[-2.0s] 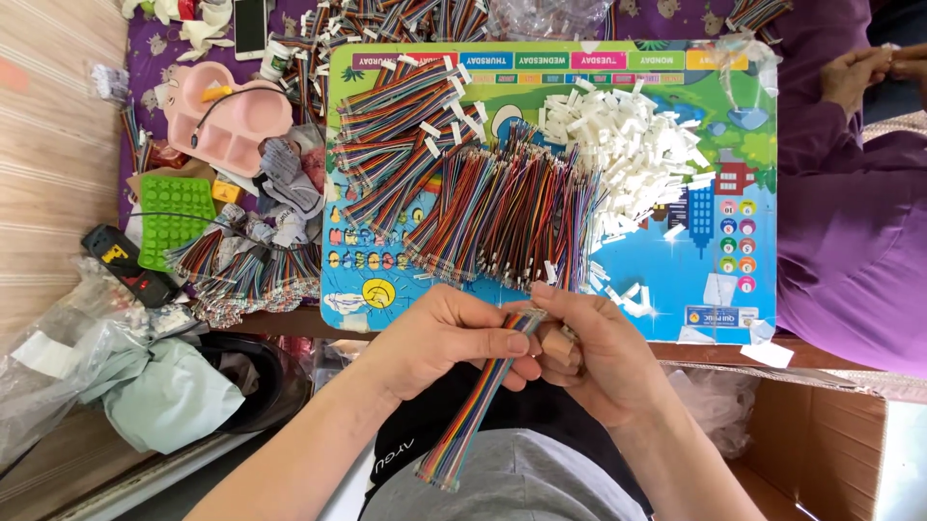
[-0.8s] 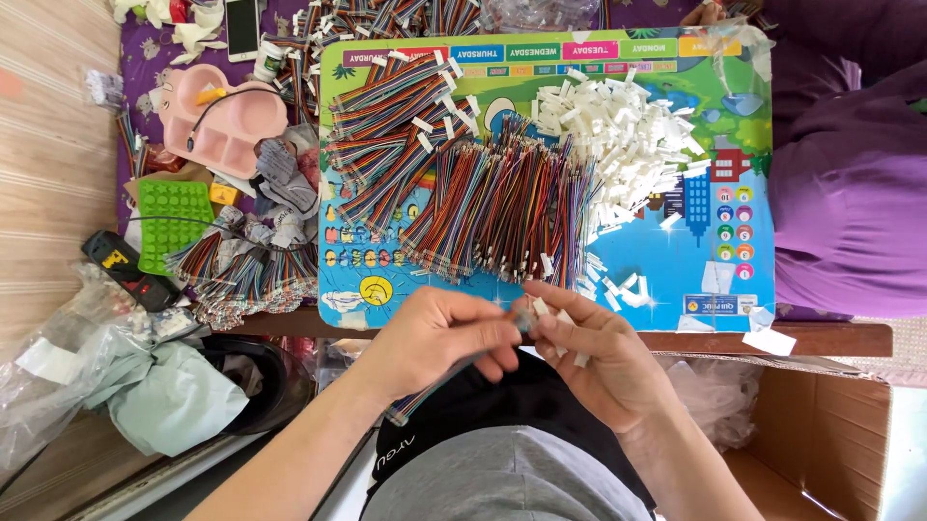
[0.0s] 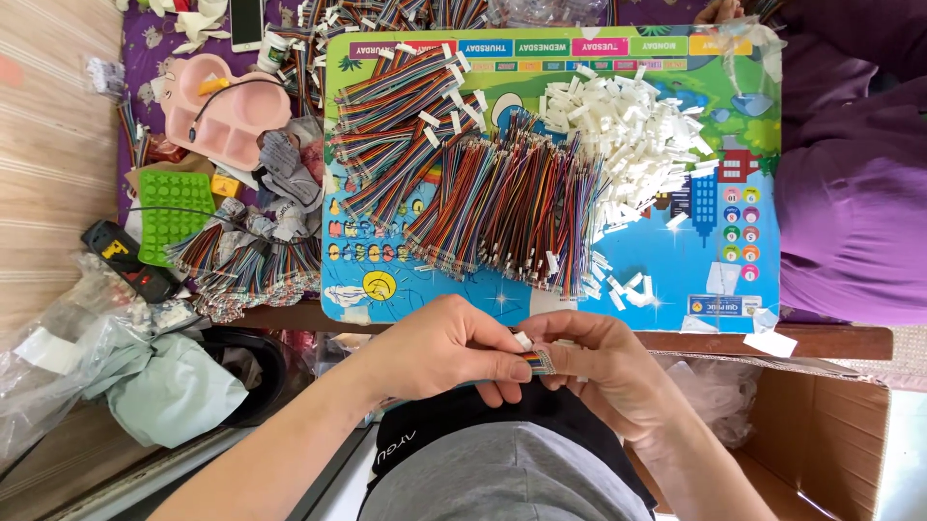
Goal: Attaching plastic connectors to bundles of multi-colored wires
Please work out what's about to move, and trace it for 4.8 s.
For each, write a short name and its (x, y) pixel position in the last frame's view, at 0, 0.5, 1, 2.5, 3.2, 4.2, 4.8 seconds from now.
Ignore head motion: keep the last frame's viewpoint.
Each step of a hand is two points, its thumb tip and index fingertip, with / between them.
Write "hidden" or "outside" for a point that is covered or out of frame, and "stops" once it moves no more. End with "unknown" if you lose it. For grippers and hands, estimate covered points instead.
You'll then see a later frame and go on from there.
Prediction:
rainbow wire ribbon: (466, 376) (455, 361) (464, 355) (481, 349) (487, 338) (479, 337) (471, 348)
white plastic connector: (523, 342) (543, 350) (546, 348) (557, 341) (551, 332) (540, 330) (533, 336)
handful of white connectors: (586, 364) (593, 376) (596, 378) (586, 350) (579, 343) (574, 341) (566, 346)
left hand: (530, 373)/(537, 380) (522, 366)/(505, 382) (522, 366)/(504, 379) (528, 355)/(508, 379) (521, 344)/(489, 359) (517, 347)/(496, 369) (514, 332)/(496, 365)
right hand: (538, 351)/(520, 330) (547, 351)/(533, 341) (551, 353)/(540, 344) (535, 353)/(535, 351) (539, 342)/(533, 342) (533, 334)/(525, 327) (523, 343)/(520, 342)

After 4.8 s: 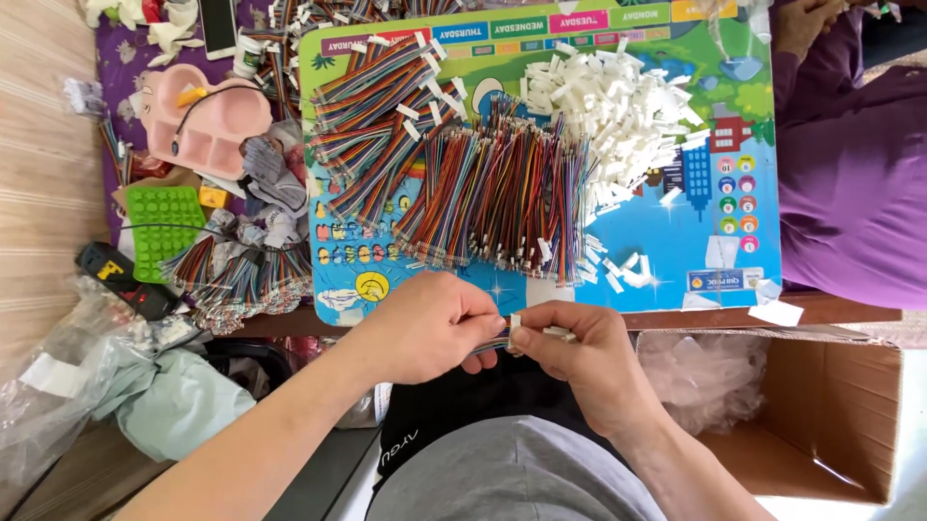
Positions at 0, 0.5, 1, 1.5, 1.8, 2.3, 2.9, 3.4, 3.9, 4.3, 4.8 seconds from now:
rainbow wire ribbon: (452, 347) (357, 133) (347, 154) stops
rainbow wire ribbon: hidden hidden (480, 220) (466, 252) (475, 277) (491, 364) (485, 369) (475, 349) (459, 354) (472, 370) (447, 365)
white plastic connector: (514, 330) (446, 212) (394, 123) stops
white plastic connector: hidden hidden hidden hidden hidden hidden hidden hidden hidden (525, 309) (536, 331)
handful of white connectors: (559, 334) (530, 327) (505, 320) hidden hidden hidden hidden (569, 325) (576, 332) (581, 351) (588, 357)
left hand: (503, 324)/(487, 360) (418, 172)/(411, 158) (467, 259)/(458, 270) (494, 267)/(497, 270) (482, 229)/(494, 230) (534, 325)/(534, 327) (533, 324)/(531, 326) (517, 292)/(524, 300) (508, 313)/(514, 315) (526, 339)/(538, 340) (511, 361)/(508, 373)
right hand: (515, 334)/(513, 333) (542, 294)/(522, 298) (486, 276)/(470, 287) (483, 329)/(485, 347) (505, 349)/(505, 371) (523, 255)/(509, 296) (534, 264)/(505, 281) (532, 249)/(505, 274) (549, 286)/(521, 272) (544, 326)/(524, 300) (540, 341)/(533, 324)

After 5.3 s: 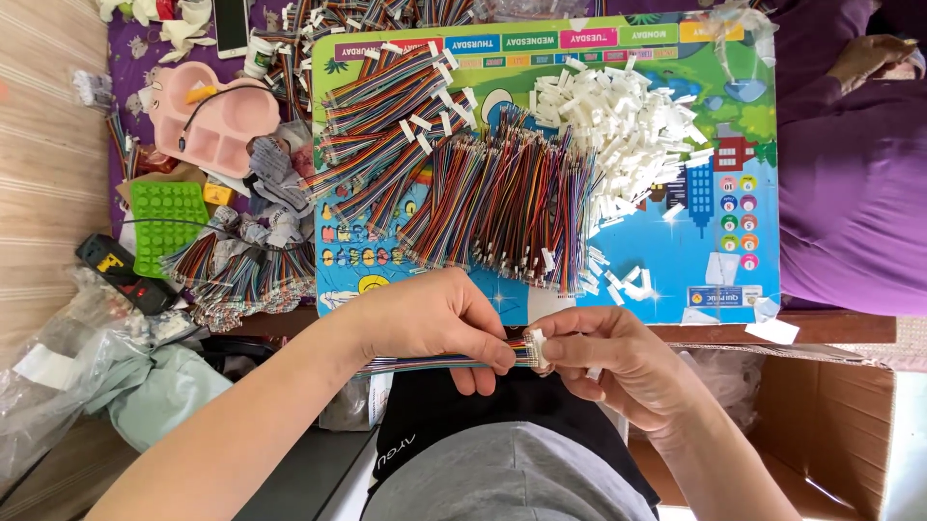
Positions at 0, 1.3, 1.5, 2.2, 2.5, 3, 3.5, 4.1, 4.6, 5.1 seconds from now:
rainbow wire ribbon: (446, 360) (427, 371) (429, 373) (437, 368) (450, 366) (449, 374) (460, 359) (371, 171) (368, 183) (368, 183)
rainbow wire ribbon: hidden hidden hidden hidden hidden hidden hidden hidden (461, 220) (484, 212)
white plastic connector: (537, 347) (522, 361) (521, 361) (523, 359) (519, 352) (515, 361) (521, 342) (421, 144) hidden hidden
handful of white connectors: (592, 373) (570, 353) (570, 353) (572, 353) (569, 356) (561, 361) (566, 346) (583, 338) (542, 325) hidden
left hand: (515, 363)/(500, 378) (498, 375)/(489, 386) (500, 377)/(485, 385) (503, 374)/(492, 384) (507, 368)/(494, 384) (503, 373)/(483, 398) (508, 355)/(487, 376) (411, 174)/(403, 156) (435, 247)/(428, 267) (501, 278)/(513, 267)
right hand: (543, 350)/(533, 338) (526, 365)/(518, 354) (525, 362)/(519, 353) (528, 361)/(520, 353) (520, 356)/(518, 351) (512, 366)/(515, 365) (524, 347)/(525, 339) (563, 298)/(549, 305) (511, 287)/(490, 298) (496, 292)/(506, 309)

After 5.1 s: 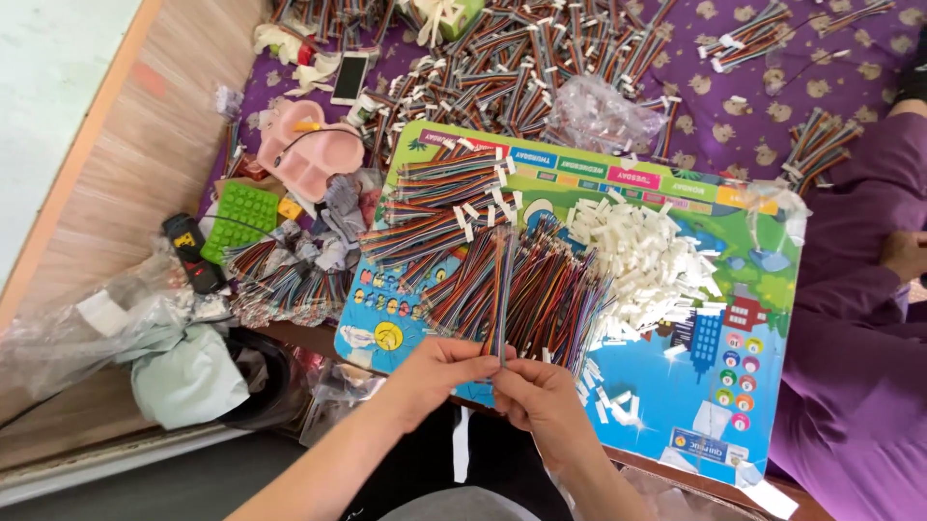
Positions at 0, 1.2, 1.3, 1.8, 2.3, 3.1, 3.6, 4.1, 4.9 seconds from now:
rainbow wire ribbon: (501, 301) (420, 326) (408, 312) (438, 298) (508, 320) (412, 317) (403, 326) (408, 337) (390, 318)
white plastic connector: hidden hidden hidden hidden hidden hidden (496, 310) (498, 312) (486, 341)
handful of white connectors: hidden hidden hidden hidden hidden (529, 330) (537, 321) (540, 334) (525, 384)
left hand: (498, 364)/(513, 357) (487, 317)/(478, 326) (477, 307)/(472, 318) (503, 288)/(502, 301) (574, 297)/(561, 318) (480, 325)/(482, 338) (465, 322)/(475, 334) (468, 340)/(476, 352) (461, 348)/(465, 350)
right hand: (492, 374)/(495, 392) (515, 277)/(486, 278) (511, 268)/(480, 267) (553, 259)/(505, 262) (580, 260)/(583, 300) (521, 306)/(520, 290) (505, 321)/(510, 299) (509, 327)/(511, 309) (500, 355)/(498, 338)

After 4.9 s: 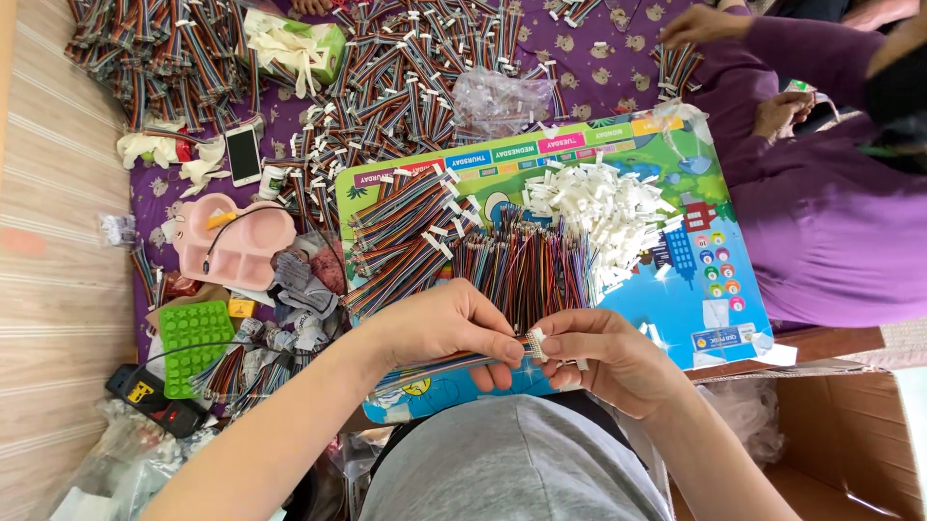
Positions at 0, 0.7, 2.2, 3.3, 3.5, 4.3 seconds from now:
rainbow wire ribbon: (449, 365) (450, 359) (463, 347) (440, 278) (440, 278) (428, 245)
white plastic connector: (537, 343) (538, 347) (520, 340) (492, 283) (492, 283) hidden
handful of white connectors: (578, 363) hidden (558, 345) (521, 363) (516, 366) hidden
left hand: (522, 359)/(523, 360) (519, 362)/(522, 363) (510, 347)/(503, 371) (467, 351)/(442, 347) (482, 333)/(474, 347) (437, 287)/(407, 196)
right hand: (544, 349)/(533, 335) (547, 351)/(536, 341) (516, 344)/(513, 338) (510, 337)/(502, 341) (495, 334)/(486, 343) (499, 340)/(506, 355)

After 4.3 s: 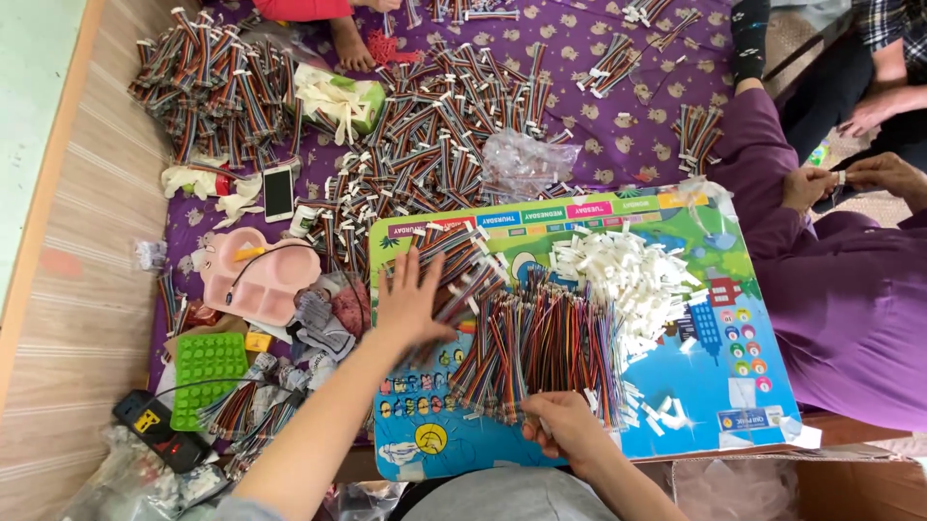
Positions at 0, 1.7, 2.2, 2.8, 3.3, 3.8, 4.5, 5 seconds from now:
rainbow wire ribbon: hidden hidden hidden hidden (497, 382) (489, 358) (490, 439) (488, 452)
bunch of wire ribbons with white connectors: (442, 278) (378, 160) (385, 143) hidden hidden hidden hidden hidden
left hand: (462, 342)/(439, 251) (400, 181)/(370, 184) (408, 148)/(388, 155) (465, 393)/(453, 391) (471, 371)/(461, 380) (489, 420)/(500, 427) (526, 401)/(529, 403) (525, 418)/(530, 416)

